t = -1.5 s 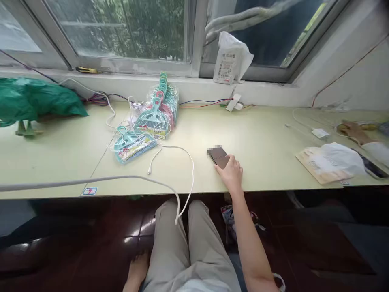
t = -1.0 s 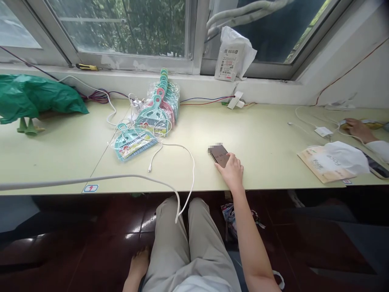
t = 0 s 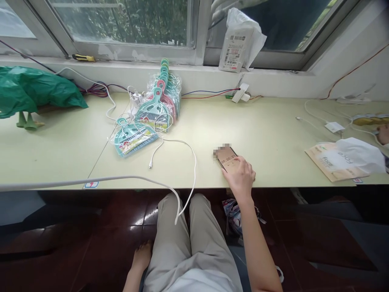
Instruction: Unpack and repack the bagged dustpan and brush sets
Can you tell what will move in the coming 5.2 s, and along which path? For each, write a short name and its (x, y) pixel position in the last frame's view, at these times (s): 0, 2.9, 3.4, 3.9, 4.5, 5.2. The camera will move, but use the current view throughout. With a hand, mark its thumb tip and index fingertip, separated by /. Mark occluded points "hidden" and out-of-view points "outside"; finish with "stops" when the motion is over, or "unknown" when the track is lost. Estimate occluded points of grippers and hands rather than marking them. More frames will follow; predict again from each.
teal dustpan: (133, 136) (133, 136) (133, 136) (133, 136) (131, 155) (199, 170)
small teal brush: (134, 137) (134, 137) (134, 137) (134, 137) (132, 156) (198, 168)
yellow printed label card: (136, 141) (136, 141) (136, 141) (136, 141) (134, 160) (195, 176)
clear plastic bag: (134, 139) (134, 139) (134, 139) (134, 139) (133, 158) (199, 178)
black smartphone: (227, 159) hidden (238, 149) stops

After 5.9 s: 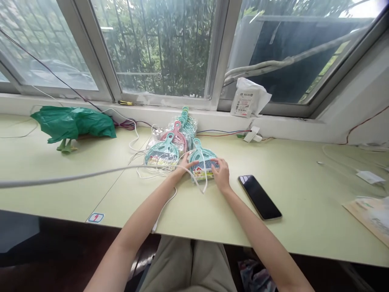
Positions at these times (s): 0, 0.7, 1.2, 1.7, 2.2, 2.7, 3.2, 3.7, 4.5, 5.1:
teal dustpan: (202, 161) (201, 153) (201, 153) (202, 152) (203, 155) (207, 156) (213, 158) (219, 155) (209, 163) (209, 177)
small teal brush: (202, 161) (201, 152) (202, 151) (203, 151) (204, 155) (207, 155) (211, 158) (217, 156) (206, 163) (208, 176)
yellow printed label card: (203, 172) (213, 163) (215, 167) (218, 167) (270, 169) stops
clear plastic bag: (202, 165) (204, 157) (204, 158) (205, 158) (207, 159) (208, 160) (206, 162) (163, 145) (166, 148) (166, 148)
left hand: (198, 161)/(193, 151) (195, 161)/(191, 154) (198, 164)/(193, 152) (197, 162)/(193, 154) (199, 163)/(194, 157) (198, 163)/(195, 160) (193, 156)/(193, 159) (174, 149)/(167, 144) (197, 157)/(198, 155) (205, 164)/(206, 167)
right hand: (213, 166)/(208, 164) (216, 164)/(218, 163) (218, 164)/(220, 162) (221, 165)/(226, 164) (241, 163)/(240, 162) (223, 161)/(221, 161) (222, 163)/(227, 161) (229, 163)/(232, 161) (217, 168)/(219, 165) (211, 170)/(212, 172)

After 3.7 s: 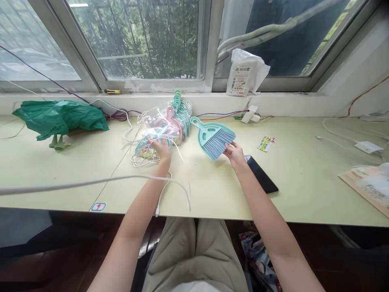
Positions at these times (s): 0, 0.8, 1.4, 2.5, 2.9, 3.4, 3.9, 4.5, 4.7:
teal dustpan: (215, 137) (204, 146) (206, 160) (203, 162) (194, 161) stops
small teal brush: (213, 138) (202, 147) (204, 159) hidden (223, 159) stops
left hand: (167, 135)/(160, 131) (191, 141)/(193, 139) (200, 147)/(202, 151) (193, 148)/(195, 150) (187, 149)/(188, 150) (185, 147)/(187, 150) (181, 143)/(185, 149) (183, 146)/(185, 150) (186, 148)/(185, 151)
right hand: (225, 144)/(228, 142) (213, 150)/(215, 148) (206, 153)/(209, 155) unknown

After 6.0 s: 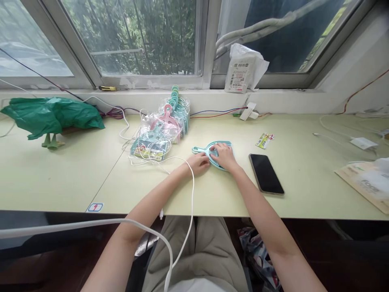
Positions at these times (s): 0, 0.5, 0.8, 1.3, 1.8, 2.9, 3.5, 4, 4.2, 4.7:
teal dustpan: (218, 155) (217, 155) (217, 156) (216, 157) (218, 158) (198, 144) (196, 145) (202, 149) (202, 149) (200, 141)
small teal brush: (215, 152) (214, 154) (214, 155) (214, 155) (214, 158) (197, 145) (196, 147) (202, 149) (201, 149) (198, 140)
yellow printed label card: (264, 141) (264, 141) (264, 141) (264, 141) hidden (221, 154) (216, 160) (206, 155) (207, 157) (204, 146)
left hand: (207, 163)/(207, 165) (198, 156)/(204, 154) (200, 156)/(205, 155) (198, 157)/(203, 157) (199, 149)/(202, 141) (191, 146)/(191, 141) (190, 145)/(190, 140) (198, 148)/(199, 145) (199, 151)/(199, 145) (197, 150)/(193, 142)
right hand: (211, 153)/(211, 152) (208, 155)/(209, 153) (208, 155)/(209, 153) (208, 156)/(208, 153) (210, 152)/(212, 151) (230, 147)/(231, 144) (223, 153)/(225, 152) (219, 149)/(219, 149) (216, 149)/(217, 149) (221, 140)/(228, 134)

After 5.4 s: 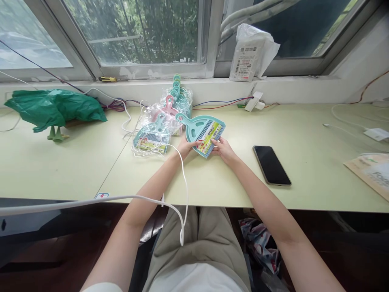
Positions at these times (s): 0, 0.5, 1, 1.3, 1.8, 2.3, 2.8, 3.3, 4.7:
yellow printed label card: (208, 138) (210, 139) (216, 134) (214, 135) (214, 136) (212, 137) (210, 138) (213, 136) (214, 133)
clear plastic bag: (159, 120) (159, 120) (163, 119) (164, 118) (167, 119) (168, 120) (175, 118) (179, 118) (189, 118)
left hand: (203, 143)/(199, 132) (203, 143)/(199, 132) (186, 130)/(183, 121) (176, 134)/(183, 133) (176, 136)/(180, 132) (177, 136)/(178, 130) (180, 133)/(184, 128) (189, 136)/(194, 128) (179, 127)/(167, 124)

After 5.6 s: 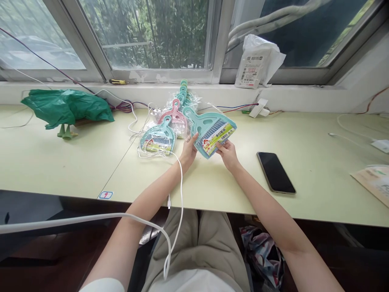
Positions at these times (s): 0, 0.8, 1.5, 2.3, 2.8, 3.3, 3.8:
teal dustpan: (212, 131) (215, 128) (220, 127) (220, 132) (221, 131) (217, 129) (215, 130)
small teal brush: (211, 131) (215, 128) (219, 127) (219, 132) (220, 131) (217, 129) (214, 130)
yellow printed label card: (218, 137) (221, 136) (226, 134) (222, 143) (222, 143) (221, 138) (219, 137)
clear plastic bag: (203, 122) (212, 119) (217, 121) (220, 127) (221, 127) (217, 125) (215, 126)
left hand: (199, 133)/(202, 130) (211, 142)/(197, 127) (216, 142)/(214, 137) (210, 146)/(210, 139) (211, 148)/(211, 138) (211, 144)/(212, 138) (190, 128)/(209, 130)
right hand: (216, 142)/(217, 140) (219, 140)/(220, 138) (223, 138)/(225, 137) (235, 134)/(235, 135) (236, 134)/(235, 134) (225, 139)/(228, 135) (223, 139)/(224, 136)

